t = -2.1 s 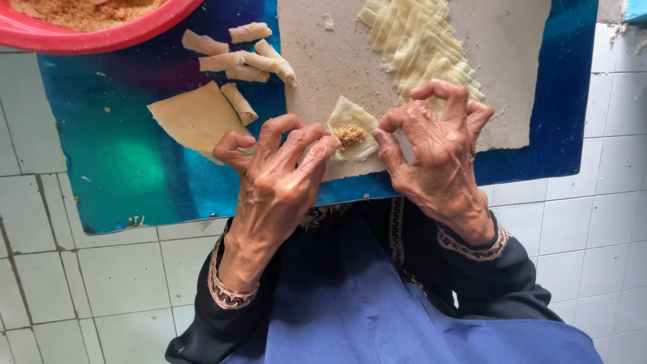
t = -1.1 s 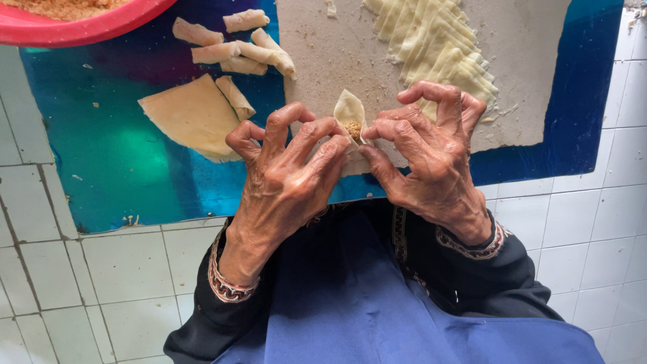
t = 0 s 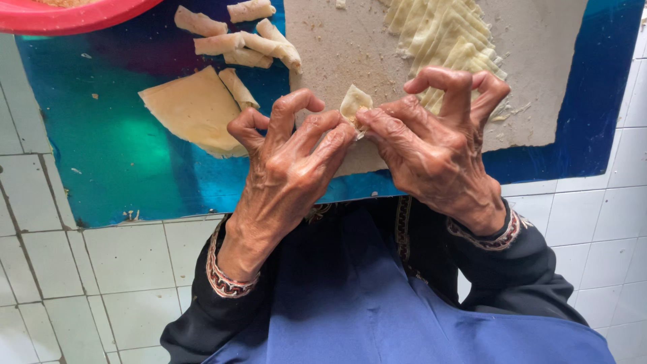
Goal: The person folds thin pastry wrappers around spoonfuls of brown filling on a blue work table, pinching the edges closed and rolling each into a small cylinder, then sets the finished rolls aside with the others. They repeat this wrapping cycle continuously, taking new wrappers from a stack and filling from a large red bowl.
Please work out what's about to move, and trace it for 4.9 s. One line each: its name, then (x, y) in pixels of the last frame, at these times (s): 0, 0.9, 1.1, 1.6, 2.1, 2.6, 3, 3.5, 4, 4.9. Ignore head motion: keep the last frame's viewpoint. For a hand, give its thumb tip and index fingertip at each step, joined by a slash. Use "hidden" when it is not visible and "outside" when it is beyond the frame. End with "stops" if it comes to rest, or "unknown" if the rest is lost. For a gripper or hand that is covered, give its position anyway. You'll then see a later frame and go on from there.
thin pastry wrapper: (356, 111) (355, 113) (354, 113) (356, 116) (354, 113) (357, 112) (355, 108) (356, 106) (359, 100) (358, 90)
left hand: (346, 142)/(351, 128) (345, 140)/(351, 125) (338, 137)/(347, 123) (341, 134)/(346, 129) (345, 135)/(347, 122) (350, 138)/(352, 121) (345, 137)/(345, 122) (331, 129)/(340, 114) (330, 131)/(340, 104) (321, 134)/(341, 82)
right hand: (367, 130)/(364, 115) (365, 126)/(366, 119) (369, 129)/(366, 117) (365, 139)/(366, 123) (362, 128)/(368, 114) (369, 141)/(364, 115) (370, 130)/(363, 114) (363, 124)/(366, 114) (372, 120)/(368, 105) (385, 105)/(383, 81)

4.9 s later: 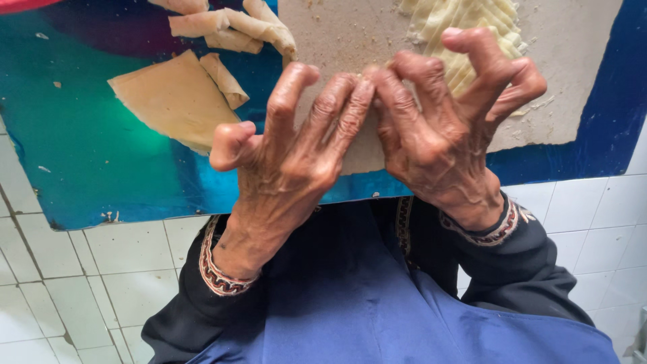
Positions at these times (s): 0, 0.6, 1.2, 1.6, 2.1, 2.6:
thin pastry wrapper: (361, 79) (363, 61) outside stops
thin pastry wrapper: hidden hidden (466, 91) (466, 91) (465, 93) (478, 86)
left hand: (319, 127)/(342, 70) (322, 78)/(332, 28) (262, 75)/(277, 38) (386, 125)/(414, 109) (401, 128)/(427, 105) (398, 131)/(437, 110)
right hand: (390, 96)/(389, 70) (412, 135)/(403, 114) (463, 130)/(476, 115) (452, 115)/(468, 105) (440, 121)/(468, 105) (490, 87)/(504, 77)

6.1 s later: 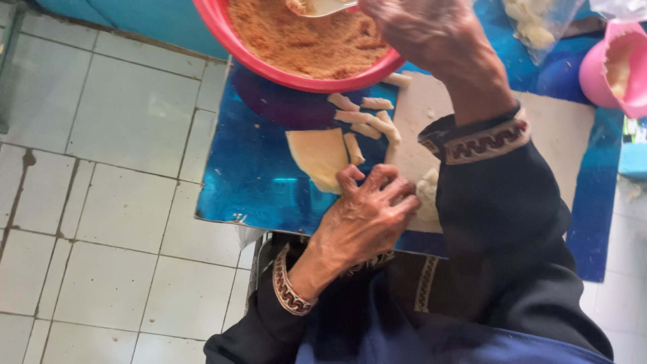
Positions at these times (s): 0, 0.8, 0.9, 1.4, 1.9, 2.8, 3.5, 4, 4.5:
white plastic spoon: (326, 7) (436, 202) (438, 203) (459, 201) hidden hidden hidden hidden hidden
left hand: (400, 216)/(411, 203) (389, 221)/(391, 201) (388, 220)/(390, 198) (389, 221)/(389, 198) (389, 217)/(389, 198) (392, 218)/(398, 206) (394, 216)/(410, 209) (391, 215)/(408, 205) (406, 210)/(406, 202)
right hand: outside (459, 219)/(465, 207) (460, 221)/(465, 208) (480, 214)/(487, 202) unknown

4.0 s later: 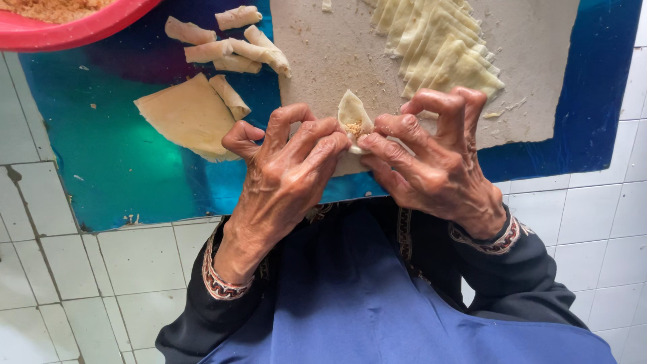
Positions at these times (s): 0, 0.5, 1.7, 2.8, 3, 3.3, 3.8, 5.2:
thin pastry wrapper: (354, 121) (353, 113) (352, 109) (353, 103) (352, 99) (346, 95) (351, 66) outside
left hand: (333, 153)/(345, 138) (348, 142)/(343, 135) (338, 132)/(341, 119) (318, 134)/(338, 102) (328, 126)/(336, 100) (331, 124)/(324, 81) (271, 96)/(220, 76) (392, 119)/(417, 85)
right hand: (365, 158)/(364, 140) (368, 133)/(362, 117) (364, 127)/(367, 113) (365, 111)/(367, 104) (368, 109)/(367, 95) (372, 110)/(363, 88) (367, 79)/(358, 37) (443, 108)/(452, 106)

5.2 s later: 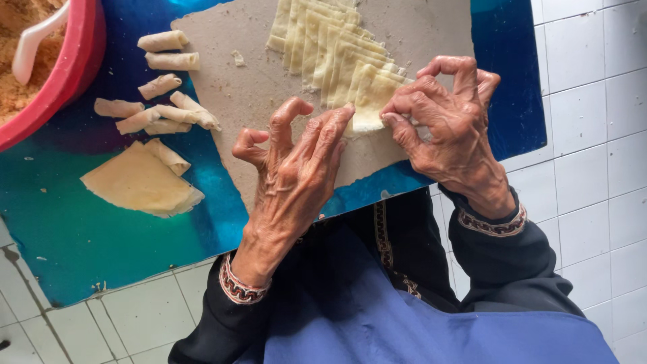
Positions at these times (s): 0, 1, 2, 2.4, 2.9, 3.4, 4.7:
thin pastry wrapper: (372, 107) (293, 83) (289, 161) stops
white plastic spoon: (35, 40) (35, 40) (62, 13) (63, 28) outside outside (319, 139)
left hand: (335, 139)/(346, 106) (306, 163)/(279, 117) (303, 175)/(303, 162) (306, 171)/(305, 161) (311, 169)/(310, 161) (302, 174)/(299, 162) (282, 181)/(280, 178)
right hand: (382, 118)/(390, 115) (318, 95)/(319, 81) outside (106, 6)/outside outside outside (352, 131)/(356, 128)

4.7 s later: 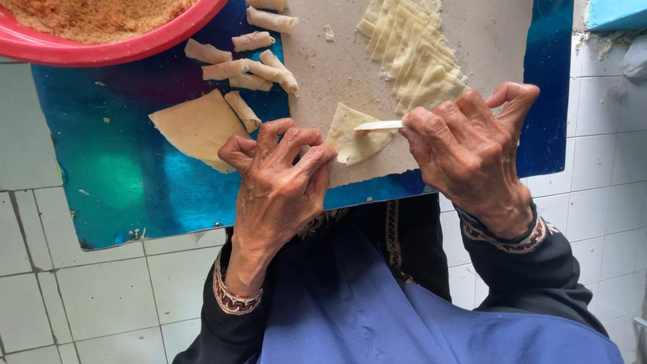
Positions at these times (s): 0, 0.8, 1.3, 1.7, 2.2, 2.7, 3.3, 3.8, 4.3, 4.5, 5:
thin pastry wrapper: (355, 135) (355, 135) (355, 135) (355, 135) (354, 136) (351, 136) (349, 131) (345, 127) (343, 122) stops
white plastic spoon: (380, 125) (381, 134) (389, 99) hidden hidden hidden hidden hidden hidden hidden hidden
left hand: (327, 163)/(330, 158) (331, 160)/(334, 153) (339, 158)/(341, 153) (333, 161)/(335, 153) (324, 162)/(332, 160) (322, 167)/(340, 153) (340, 168)/(344, 155) (343, 163)/(340, 146) (330, 142)/(339, 126) (338, 146)/(339, 129) (335, 141)/(334, 133)
right hand: (406, 126)/(414, 123) (416, 132)/(408, 126) (438, 103)/(435, 94) unknown

